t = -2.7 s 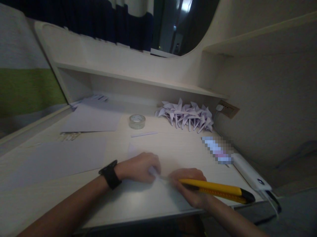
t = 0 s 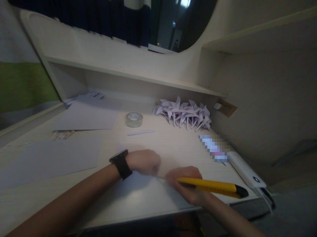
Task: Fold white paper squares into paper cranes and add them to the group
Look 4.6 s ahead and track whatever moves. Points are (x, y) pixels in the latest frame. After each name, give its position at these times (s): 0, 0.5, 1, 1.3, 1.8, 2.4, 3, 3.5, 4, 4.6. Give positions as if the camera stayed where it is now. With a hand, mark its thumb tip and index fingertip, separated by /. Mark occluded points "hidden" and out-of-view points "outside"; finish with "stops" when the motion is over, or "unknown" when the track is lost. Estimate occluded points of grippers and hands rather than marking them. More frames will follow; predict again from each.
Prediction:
yellow utility knife: (208, 186) (210, 188) (210, 188) (210, 188) (203, 173) (203, 173) (205, 178) (205, 177) (215, 144) (171, 138)
white paper square: (141, 179) (141, 180) (138, 182) (136, 184) (135, 184) (135, 184) (136, 185) (135, 185) (147, 163) (149, 163)
left hand: (154, 172)/(154, 176) (153, 172)/(150, 176) (155, 176)/(155, 178) (153, 174)/(152, 177) (153, 174)/(152, 179) (153, 175)/(153, 180) (153, 173)/(152, 178) (153, 174)/(153, 178) (156, 140)/(155, 143) (148, 136)/(147, 132)
right hand: (173, 180)/(169, 184) (173, 183)/(169, 186) (174, 183)/(169, 188) (174, 187)/(171, 194) (172, 180)/(170, 184) (172, 181)/(170, 183) (172, 182)/(171, 187) (172, 183)/(171, 186) (192, 143)/(190, 145) (164, 143)/(166, 153)

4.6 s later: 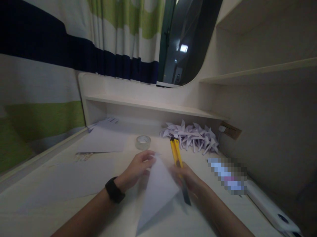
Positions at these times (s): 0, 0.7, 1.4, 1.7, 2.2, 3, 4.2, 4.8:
yellow utility knife: (178, 161) (185, 155) (199, 151) (206, 154) (190, 176) (191, 178) (189, 181) (182, 187)
white paper square: (158, 188) (166, 169) (157, 159) (157, 163) (156, 167) (156, 166) (155, 167) (155, 164)
left hand: (157, 159)/(155, 155) (169, 182)/(168, 164) (153, 155)/(154, 156) (154, 157)/(155, 161) (155, 160)/(157, 160) stops
right hand: (171, 166)/(174, 177) (171, 162)/(176, 168) (190, 149)/(186, 159) (193, 150)/(183, 155) (167, 164)/(167, 168) (167, 164)/(166, 167) (165, 166)/(165, 171) (163, 174)/(162, 170)

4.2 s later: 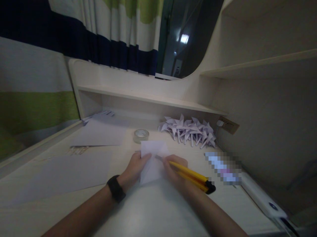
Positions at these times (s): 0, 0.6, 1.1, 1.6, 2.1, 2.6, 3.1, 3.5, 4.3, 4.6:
yellow utility knife: (188, 174) (182, 180) (174, 183) (196, 168) (172, 190) (174, 191) (180, 178) (183, 173) (189, 174) (189, 174)
white paper square: (154, 161) (154, 158) (153, 151) (157, 151) (156, 151) (151, 150) (140, 143) (133, 141) (145, 152) (147, 152)
left hand: (153, 154)/(155, 155) (152, 153)/(154, 154) (149, 151)/(151, 154) (152, 155)/(155, 148) (150, 150)/(153, 149) (147, 148)/(148, 150) (138, 142)/(138, 142) (131, 141)/(130, 140) (143, 153)/(144, 149) (144, 154)/(145, 149)
right hand: (164, 160)/(163, 164) (161, 167)/(161, 164) (159, 170)/(158, 159) (170, 154)/(163, 155) (159, 171)/(154, 163) (160, 170)/(155, 162) unknown

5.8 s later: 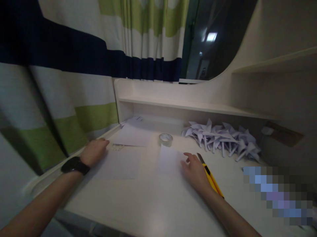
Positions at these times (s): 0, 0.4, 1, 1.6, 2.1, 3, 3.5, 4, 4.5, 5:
white paper square: (172, 163) (175, 167) (175, 167) (175, 167) (173, 158) (173, 158) (179, 169) stops
left hand: (108, 146)/(110, 148) (178, 161)/(175, 154) (187, 161)/(181, 158) (185, 162)/(185, 163) (184, 175)/(186, 176) (181, 168)/(184, 169) (181, 161)/(181, 160) (182, 161)/(181, 159) (182, 161)/(180, 162) (180, 159)/(180, 164)
right hand: (184, 161)/(184, 154) (181, 158)/(178, 155) (188, 162)/(184, 161) (194, 161)/(189, 160) (192, 158)/(191, 156) (190, 156)/(190, 155) (184, 163)/(183, 159) stops

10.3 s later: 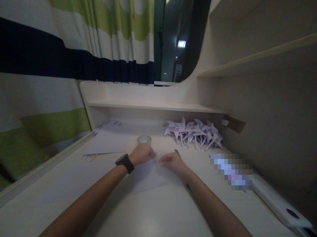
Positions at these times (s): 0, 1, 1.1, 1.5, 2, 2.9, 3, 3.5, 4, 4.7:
white paper square: (151, 171) (147, 175) (147, 176) (147, 176) (147, 176) (148, 173) (148, 173) (149, 173) stops
left hand: (153, 156)/(152, 161) (150, 168)/(150, 159) (150, 169)/(150, 158) (151, 171)/(151, 159) (152, 172)/(152, 160) (150, 172)/(153, 159) (151, 172)/(153, 159) (151, 174)/(154, 160) (149, 173)/(154, 158) (150, 173)/(151, 167)
right hand: (159, 164)/(159, 162) (154, 173)/(153, 171) (154, 173)/(154, 171) (154, 171)/(154, 170) (153, 173)/(153, 171) (153, 178)/(151, 170) (154, 178)/(153, 171) (155, 181)/(154, 171) (155, 179)/(155, 173) (155, 179)/(156, 174)

